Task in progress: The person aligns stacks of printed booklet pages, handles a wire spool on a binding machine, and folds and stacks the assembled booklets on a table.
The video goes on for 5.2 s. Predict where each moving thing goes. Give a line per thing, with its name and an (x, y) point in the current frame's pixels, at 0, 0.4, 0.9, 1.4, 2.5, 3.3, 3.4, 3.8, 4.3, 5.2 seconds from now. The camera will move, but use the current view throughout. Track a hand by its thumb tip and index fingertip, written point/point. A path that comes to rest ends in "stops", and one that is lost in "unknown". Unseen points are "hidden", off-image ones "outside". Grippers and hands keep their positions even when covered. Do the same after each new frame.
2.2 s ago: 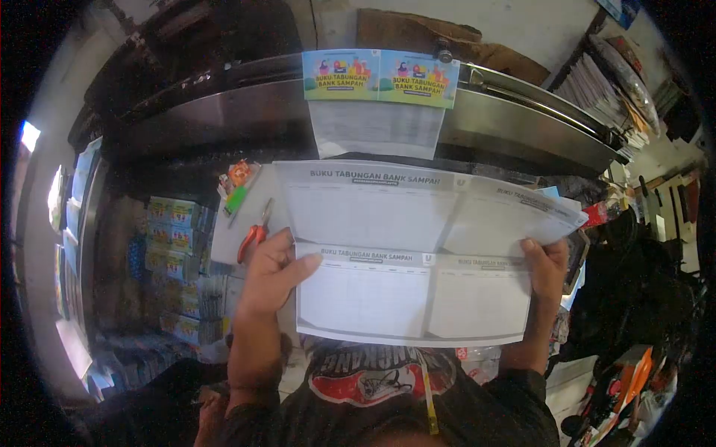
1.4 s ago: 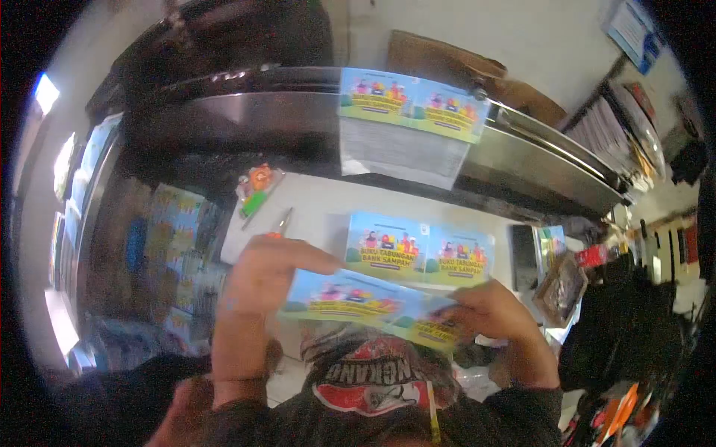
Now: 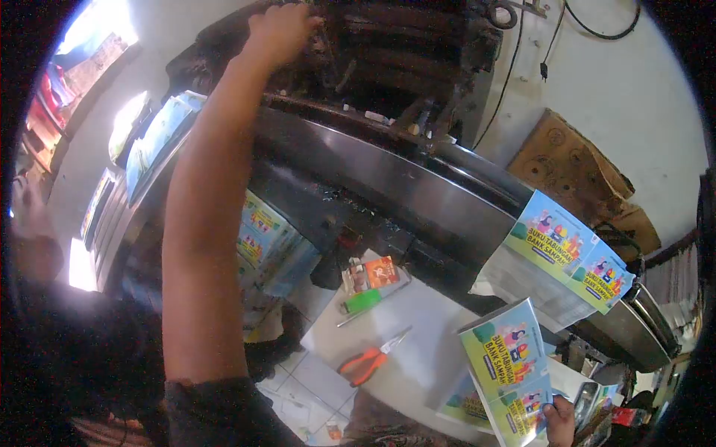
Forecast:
blue and green printed booklet: (512, 372) (509, 377) (509, 380) (511, 383) (142, 117) hidden hidden hidden hidden hidden
blue and green printed booklet: (464, 405) (464, 405) (464, 405) (464, 405) (464, 405) (464, 405) (525, 434) (657, 378) (572, 275) (572, 275)
blue and green printed booklet: hidden hidden hidden hidden hidden hidden hidden (505, 395) (505, 395) (616, 332)
left hand: (315, 21)/(298, 16) (315, 23)/(300, 13) (320, 18)/(304, 17) (315, 22)/(299, 13) (142, 132)/(136, 130) (402, 317)/(404, 293) (457, 352)/(461, 332) (457, 347)/(457, 335) (462, 352)/(462, 342) (459, 352)/(460, 344)
right hand: (542, 410)/(548, 397) (542, 409)/(538, 405) (542, 418)/(544, 420) (545, 418)/(542, 417) (506, 386)/(515, 363) (501, 444)/(523, 417) (505, 445)/(525, 414) (662, 383)/(667, 366) (603, 379)/(618, 357) (651, 370)/(653, 355)

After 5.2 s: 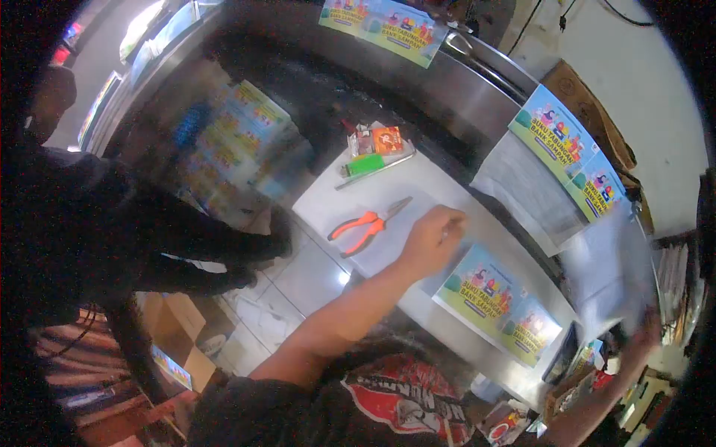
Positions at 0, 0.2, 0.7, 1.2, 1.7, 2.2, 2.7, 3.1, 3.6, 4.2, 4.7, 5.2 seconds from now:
blue and green printed booklet: (610, 268) (690, 255) (580, 163) (580, 163) (580, 163) (580, 163) (580, 163) (580, 163) (580, 163) (580, 163) (580, 163) hidden
blue and green printed booklet: (501, 306) (501, 306) (501, 306) (501, 306) (498, 304) (663, 264) (639, 279) stops
blue and green printed booklet: hidden hidden hidden hidden hidden (506, 310) (506, 310) (506, 303) (678, 272) (656, 316) stops
left hand: (459, 227)/(460, 218) (459, 227)/(462, 218) (460, 227)/(463, 220) (464, 231)/(467, 222) (464, 231)/(467, 223) (457, 226)/(459, 222) (459, 226)/(460, 220) (471, 231)/(473, 224) (484, 245)/(486, 237) (484, 245)/(485, 237) (492, 257)/(494, 247) (487, 242)/(489, 233)
right hand: (643, 323)/(645, 308) (667, 312)/(679, 294) (531, 343)/(548, 314) (496, 354)/(520, 313) (498, 353)/(523, 312) (665, 329)/(674, 314) (548, 338)/(562, 318) (502, 351)/(520, 317) (667, 341)/(677, 332) (582, 335)/(595, 317) (509, 370)/(531, 329) (509, 353)/(531, 318)

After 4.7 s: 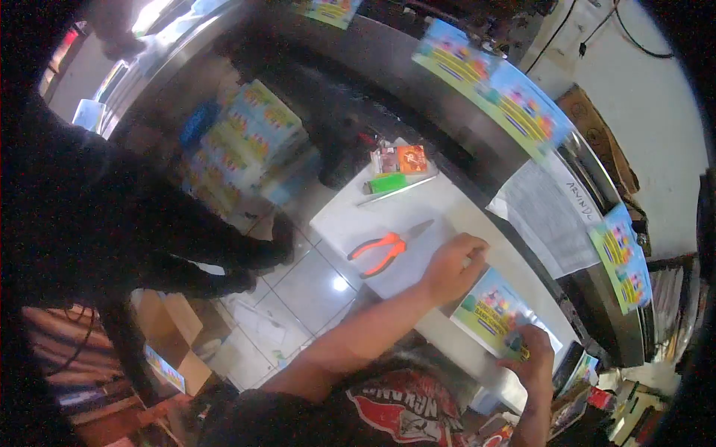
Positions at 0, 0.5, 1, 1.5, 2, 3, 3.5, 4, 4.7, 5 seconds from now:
blue and green printed booklet: (623, 257) (623, 257) (623, 257) (623, 257) (623, 257) (363, 22) (417, 35) (518, 316) (511, 346) (509, 348)
left hand: (469, 226)/(471, 219) (465, 216)/(468, 210) (465, 220)/(469, 213) (466, 222)/(469, 213) (467, 223)/(470, 215) (343, 33)/(343, 36) (327, 82)/(327, 75) (467, 283)/(463, 231) (452, 292)/(468, 272) (452, 293)/(466, 274)
right hand: (492, 340)/(512, 300) (492, 323)/(511, 290) (491, 327)/(509, 295) (491, 326)/(509, 295) (492, 328)/(509, 294) (492, 316)/(510, 291) (499, 308)/(528, 272) (544, 344)/(553, 336) (553, 366)/(564, 356) (550, 377)/(563, 364)

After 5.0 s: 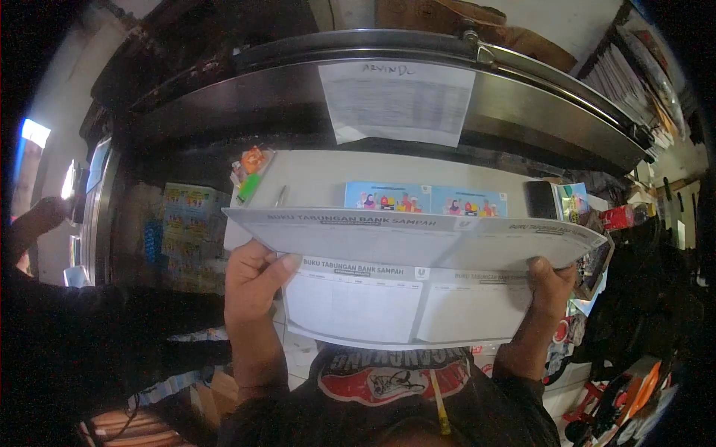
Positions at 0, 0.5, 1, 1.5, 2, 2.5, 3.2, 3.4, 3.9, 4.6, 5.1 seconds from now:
blue and green printed booklet: (425, 270) (373, 293) (356, 181) (155, 163) (99, 153) hidden hidden hidden hidden hidden hidden
blue and green printed booklet: (428, 203) (428, 203) (428, 203) (428, 203) (428, 203) (424, 223) outside (357, 17) (347, 57) stops
blue and green printed booklet: hidden hidden hidden hidden hidden hidden (421, 213) (421, 213) (421, 213) (522, 54) (525, 81)
left hand: (291, 262)/(297, 233) (287, 279)/(288, 281) (209, 213)/(206, 200) (167, 186)/(149, 183) (112, 188)/(107, 192) (193, 167)/(181, 153) (315, 202)/(311, 191) (317, 200)/(315, 190) (320, 202)/(318, 194) stops
right hand: (530, 261)/(542, 232) (503, 268)/(498, 229) (467, 231)/(461, 217) (305, 258)/(281, 232) (347, 204)/(343, 184) (428, 271)/(433, 230) (495, 10)/outside (370, 31)/(357, 21) (446, 260)/(443, 221) (594, 110)/(584, 86) (467, 221)/(462, 184)

